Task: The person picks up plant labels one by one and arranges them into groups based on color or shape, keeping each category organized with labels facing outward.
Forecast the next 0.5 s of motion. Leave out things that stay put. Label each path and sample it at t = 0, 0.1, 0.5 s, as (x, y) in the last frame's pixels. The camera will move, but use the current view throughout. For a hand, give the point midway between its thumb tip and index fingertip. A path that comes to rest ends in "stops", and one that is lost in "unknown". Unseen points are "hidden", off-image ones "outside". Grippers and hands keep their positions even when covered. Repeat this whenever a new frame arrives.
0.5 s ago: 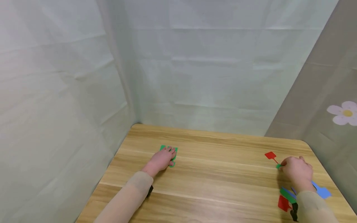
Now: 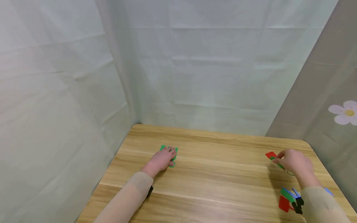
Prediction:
green ring-ended plant label: (281, 165) (273, 164) (240, 155)
right hand: (270, 162) (266, 159) (240, 149)

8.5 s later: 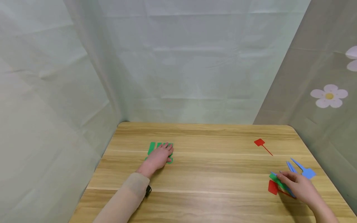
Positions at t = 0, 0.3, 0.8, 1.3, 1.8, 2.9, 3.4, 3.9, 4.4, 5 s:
green ring-ended plant label: (280, 183) (280, 183) (280, 183) (280, 183) (280, 183) (279, 182) (276, 180) (276, 179) (277, 178) (275, 171)
blue T-shaped plant label: (289, 191) (291, 185) (294, 183) (295, 180) stops
right hand: (272, 174) (276, 172) (278, 169) (272, 178) (269, 179) (267, 177) (265, 175) (264, 174) (265, 173) (272, 163)

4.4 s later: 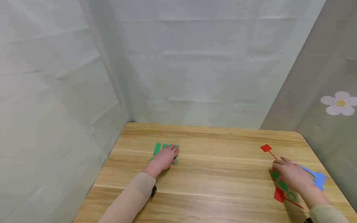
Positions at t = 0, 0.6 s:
green ring-ended plant label: (283, 185) (282, 178)
right hand: (271, 179) (278, 169)

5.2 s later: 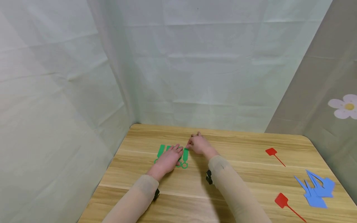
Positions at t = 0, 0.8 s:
right hand: (181, 147) (190, 145)

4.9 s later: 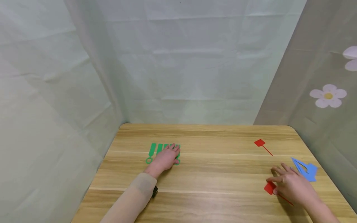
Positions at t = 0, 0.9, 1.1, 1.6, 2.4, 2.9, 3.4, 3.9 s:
red thin-stemmed plant label: (272, 190) (272, 190) (272, 189) (272, 189) (263, 180) (226, 166) (203, 155) (189, 152)
right hand: (265, 189) (267, 189) (266, 189) (266, 188) (259, 176) (224, 163) (201, 153) (189, 148)

